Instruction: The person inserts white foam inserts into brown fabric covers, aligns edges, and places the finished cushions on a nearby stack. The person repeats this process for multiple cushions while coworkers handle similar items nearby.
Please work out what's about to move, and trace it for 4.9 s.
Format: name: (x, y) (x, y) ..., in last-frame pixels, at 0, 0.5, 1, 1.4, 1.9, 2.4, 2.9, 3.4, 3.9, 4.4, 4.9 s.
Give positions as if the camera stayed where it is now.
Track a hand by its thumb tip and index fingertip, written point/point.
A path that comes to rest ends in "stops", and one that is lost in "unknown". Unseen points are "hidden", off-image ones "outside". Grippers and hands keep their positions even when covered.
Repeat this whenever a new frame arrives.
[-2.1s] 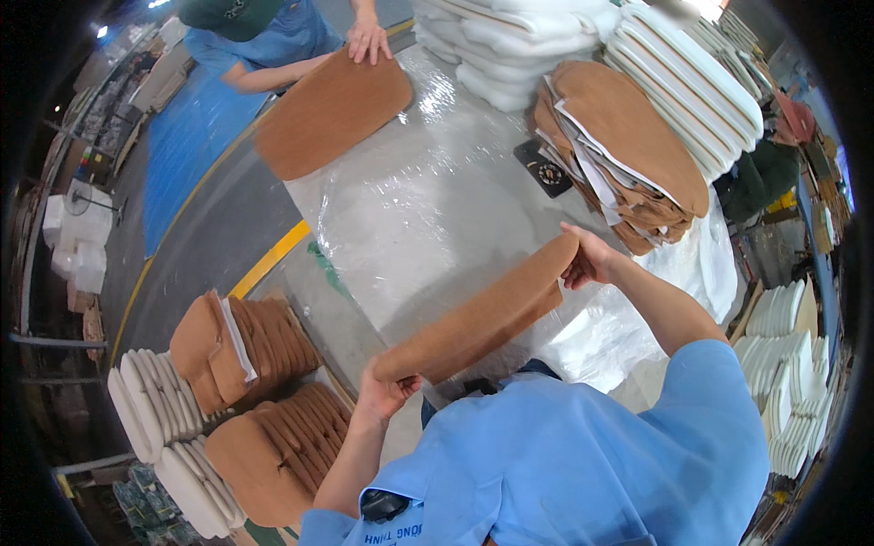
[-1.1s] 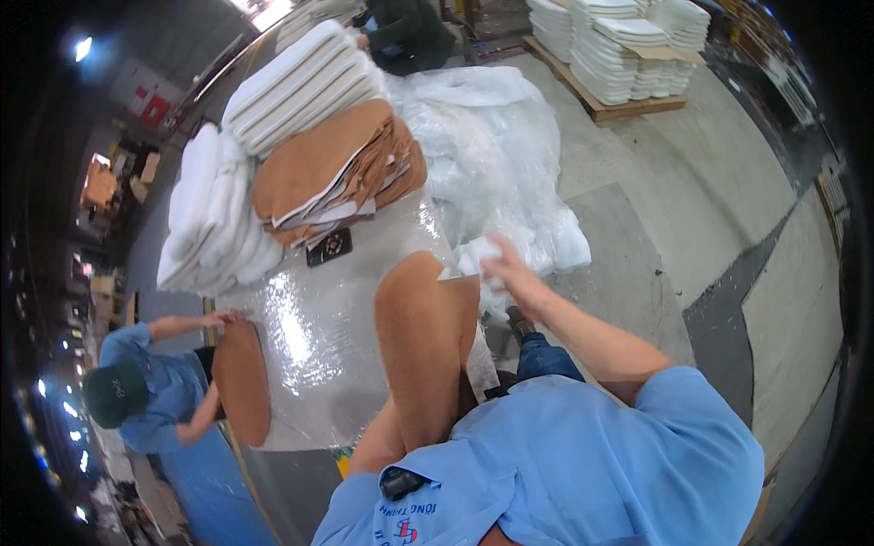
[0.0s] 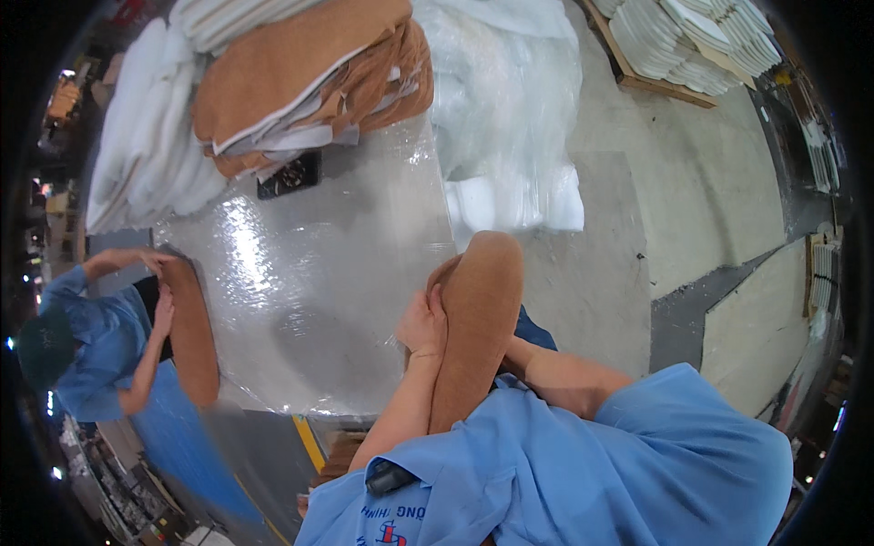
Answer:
brown covered cushion: (475, 328) (470, 324) (478, 310) (480, 310) (450, 322) (442, 331) (424, 328) (395, 286) (398, 283) (383, 309) (388, 305)
left hand: (437, 285)/(429, 304) (433, 277)/(423, 290) (427, 292)/(420, 297) (424, 296)/(419, 307) (450, 394)/(415, 347) (445, 386)/(411, 360) (391, 388)/(357, 375) (383, 342)/(351, 323) (362, 381)/(358, 348) (344, 366)/(332, 355) (343, 372)/(345, 361)
right hand: (499, 299)/(491, 315) (482, 286)/(478, 299) (476, 287)/(474, 297) (475, 288)/(480, 297) (510, 287)/(505, 234) (481, 339)/(444, 307) (447, 235)/(425, 198) (400, 300)/(381, 256) (455, 174)/(454, 171) (386, 271)/(387, 212) (391, 338)/(364, 299)

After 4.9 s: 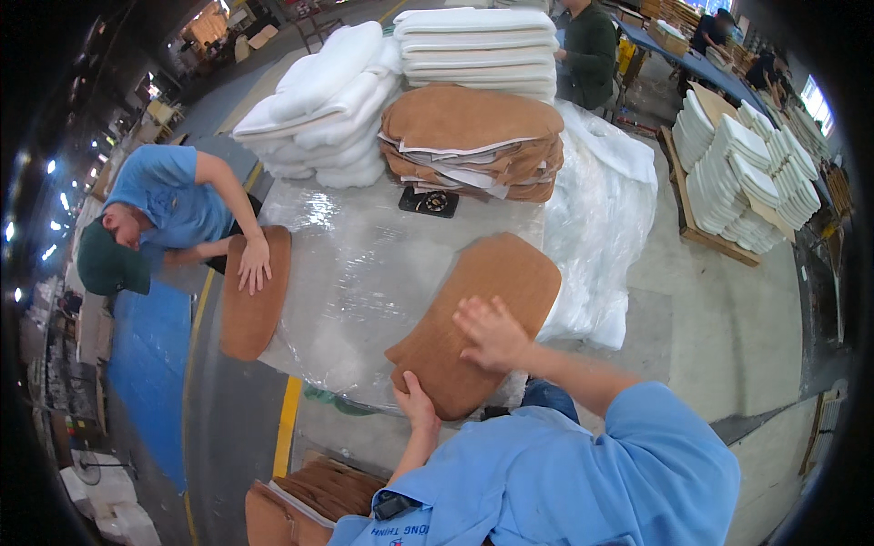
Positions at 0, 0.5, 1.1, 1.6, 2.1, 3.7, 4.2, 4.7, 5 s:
brown covered cushion: (475, 325) (481, 323) (486, 309) (403, 368) outside outside stops
left hand: (406, 367)/(405, 365) (432, 352)/(392, 357) (441, 374)/(442, 372) (413, 475)/(340, 492) outside outside unknown
right hand: (465, 353)/(459, 312) (517, 241)/(531, 236) (514, 265)/(502, 274) (441, 354)/(403, 336) outside (488, 467)/(491, 458) (652, 385)/(653, 376) (618, 348)/(616, 348) (602, 188)/(600, 193)

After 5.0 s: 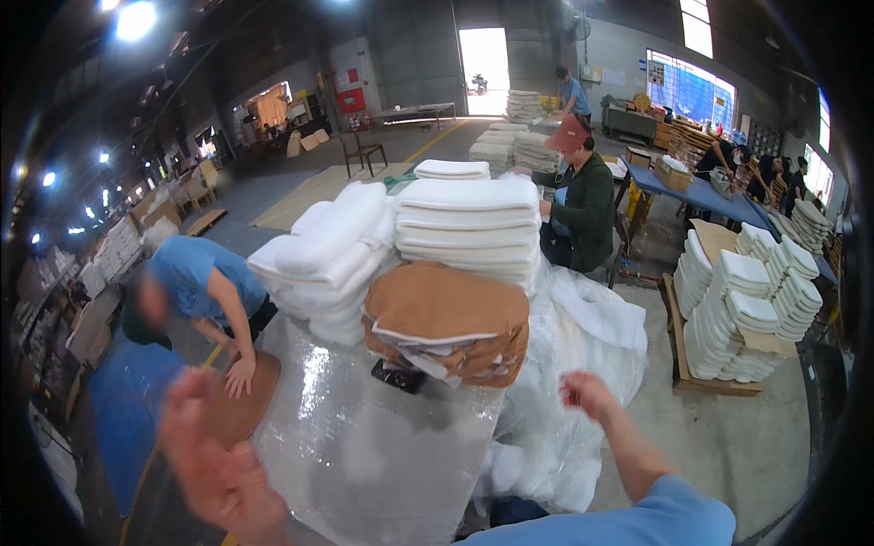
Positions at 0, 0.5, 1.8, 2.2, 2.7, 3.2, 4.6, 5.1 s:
white foam insert: (467, 194) (471, 195) (387, 482) (396, 521) (403, 522) (382, 522) (386, 525) (390, 524)
left hand: (224, 450)/(179, 392) (344, 444)/(335, 428) (291, 503)/(311, 502) (317, 543)/(336, 535) (309, 541)/(336, 542) (283, 533)/(305, 530) outside/(373, 520) outside/(377, 519)
right hand: (564, 377)/(561, 381) (532, 199)/(539, 205) (489, 466)/(482, 438) (476, 508)/(472, 489) (493, 460)/(482, 485) (480, 444)/(473, 454) (397, 328)/(399, 319) (416, 323)/(421, 315)

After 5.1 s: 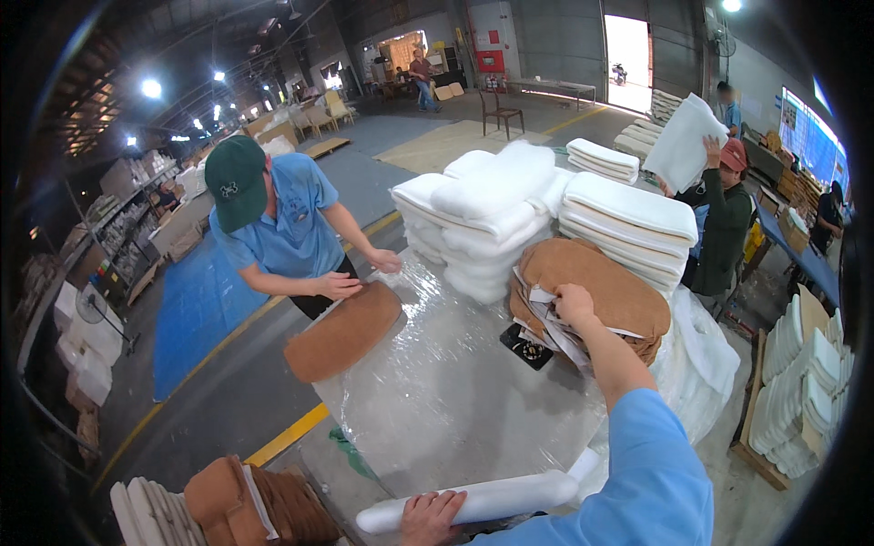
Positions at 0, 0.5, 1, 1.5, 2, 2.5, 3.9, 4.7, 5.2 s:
brown fabric cover: (595, 287) (514, 341) (450, 414) (439, 410) (467, 406) (448, 380) (450, 396) (554, 504) (456, 505)
left hand: (457, 523)/(459, 493) (480, 459)/(479, 432) (489, 449)/(489, 433) (473, 421)/(473, 417) (437, 389)/(443, 376) (431, 373)/(427, 364) (391, 407)/(415, 377) (470, 476)/(498, 463) (394, 496)/(417, 494)
right hand: (553, 302)/(557, 295) (482, 312)/(488, 327) (400, 362)/(401, 362) (440, 343)/(427, 338) (494, 377)/(493, 348) (467, 382)/(477, 382) (502, 318)/(488, 321) (482, 413)/(482, 417) (419, 497)/(427, 505)

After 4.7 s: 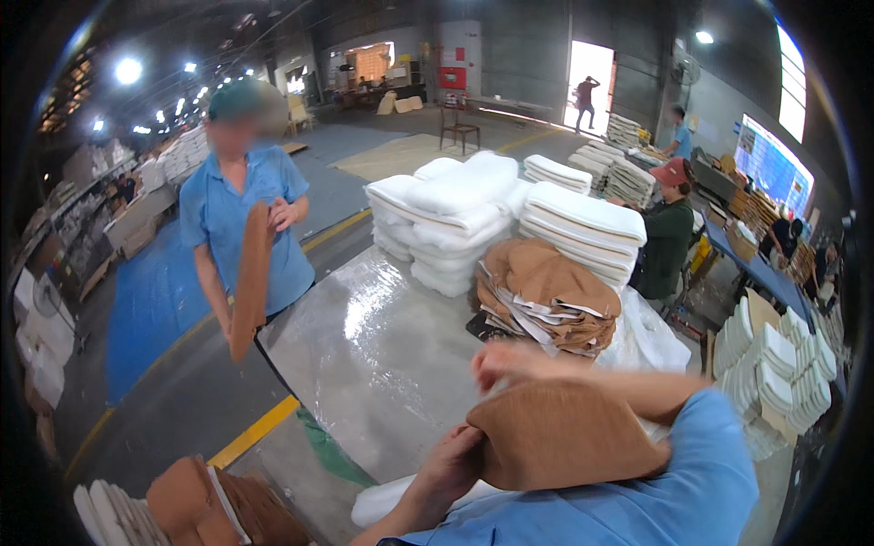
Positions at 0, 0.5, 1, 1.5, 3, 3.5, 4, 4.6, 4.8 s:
brown fabric cover: (563, 434) (474, 446) (420, 493) (408, 504) (397, 494) (388, 488) (409, 478) (418, 474) (418, 478)
left hand: (471, 429)/(494, 417) (394, 462)/(417, 457) (391, 510)/(403, 492) (377, 523)/(390, 517) (373, 506)/(356, 495) (387, 510)/(362, 485) (392, 496)/(375, 474) (392, 499)/(371, 477) (384, 504)/(358, 470)
right hand: (480, 364)/(476, 374) (424, 455)/(429, 467) (398, 490)/(408, 497) (370, 505)/(381, 502) (353, 496)/(355, 495) (491, 489)/(454, 449) (535, 467)/(521, 462) (540, 454)/(533, 446) (540, 459)/(535, 451)

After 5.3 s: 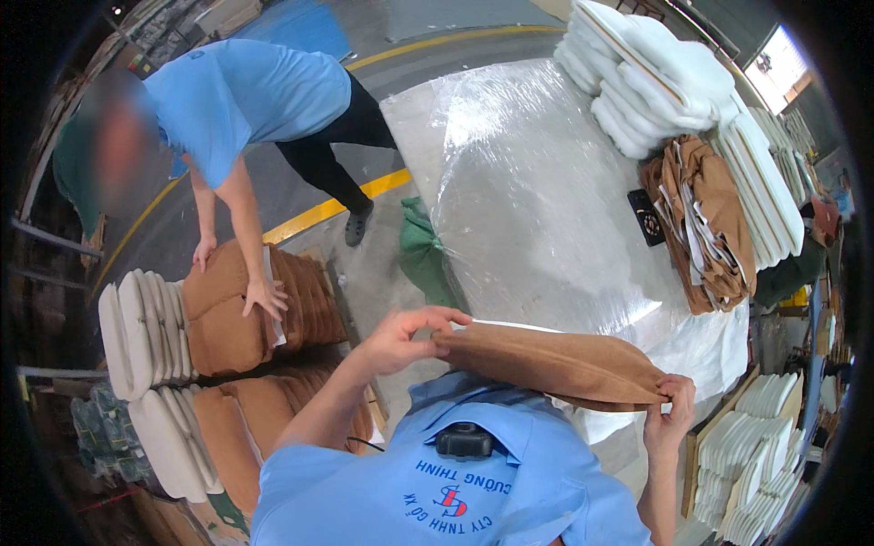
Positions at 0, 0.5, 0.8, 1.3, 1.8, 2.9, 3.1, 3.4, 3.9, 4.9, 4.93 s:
white foam insert: (519, 328) (519, 328) (519, 328) (519, 328) (519, 328) (615, 376) (633, 383) stops
brown fabric cover: (553, 366) (561, 373) (564, 376) (606, 400) (599, 420) (539, 397) (564, 403) (570, 400) (565, 391) (559, 376) (561, 378)
left hand: (443, 353)/(453, 338) (456, 372)/(464, 336) (450, 363)/(459, 332) (616, 346)/(627, 318) (585, 464)/(601, 459) (597, 399)/(608, 409) (614, 398)/(623, 404) (635, 419)/(620, 411) (606, 413)/(600, 411) (602, 408)/(598, 396) (605, 411)/(601, 399)
right hand: (655, 401)/(662, 394) (651, 412)/(660, 401) (646, 425)/(659, 410) (623, 421)/(622, 414) (599, 419)/(589, 405) (568, 425)/(562, 417) (610, 425)/(611, 420) (619, 420)/(622, 413) (591, 429)/(603, 406) (597, 408)/(594, 421) (599, 408)/(596, 420)

